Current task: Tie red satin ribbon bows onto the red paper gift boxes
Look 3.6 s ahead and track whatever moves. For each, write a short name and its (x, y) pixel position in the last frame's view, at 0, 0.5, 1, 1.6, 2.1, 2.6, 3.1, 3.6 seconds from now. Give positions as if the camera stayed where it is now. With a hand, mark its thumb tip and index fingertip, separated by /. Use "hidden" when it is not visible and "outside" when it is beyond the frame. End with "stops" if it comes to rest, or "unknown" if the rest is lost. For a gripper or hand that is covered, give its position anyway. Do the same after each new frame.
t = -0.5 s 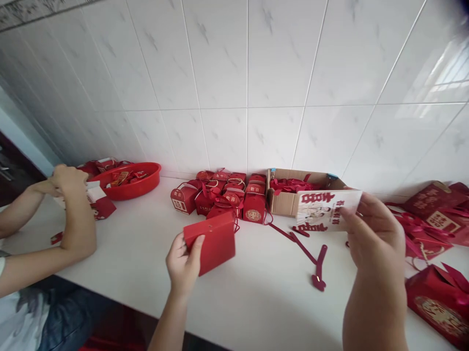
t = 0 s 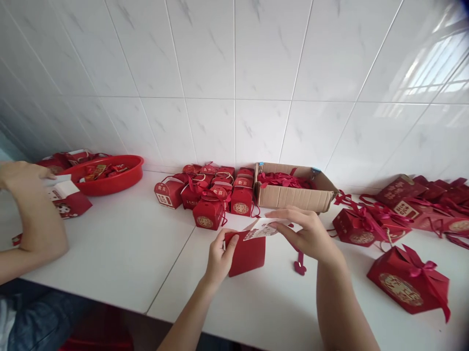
white printed card: (264, 228) (249, 247) (248, 244) (249, 241) stops
right hand: (276, 224)/(265, 218) (250, 237)/(242, 234) (244, 240)/(243, 237) (248, 239)/(245, 229) (303, 264)/(296, 253) (303, 263)/(295, 260) (302, 262)/(295, 263) (304, 264)/(298, 269)

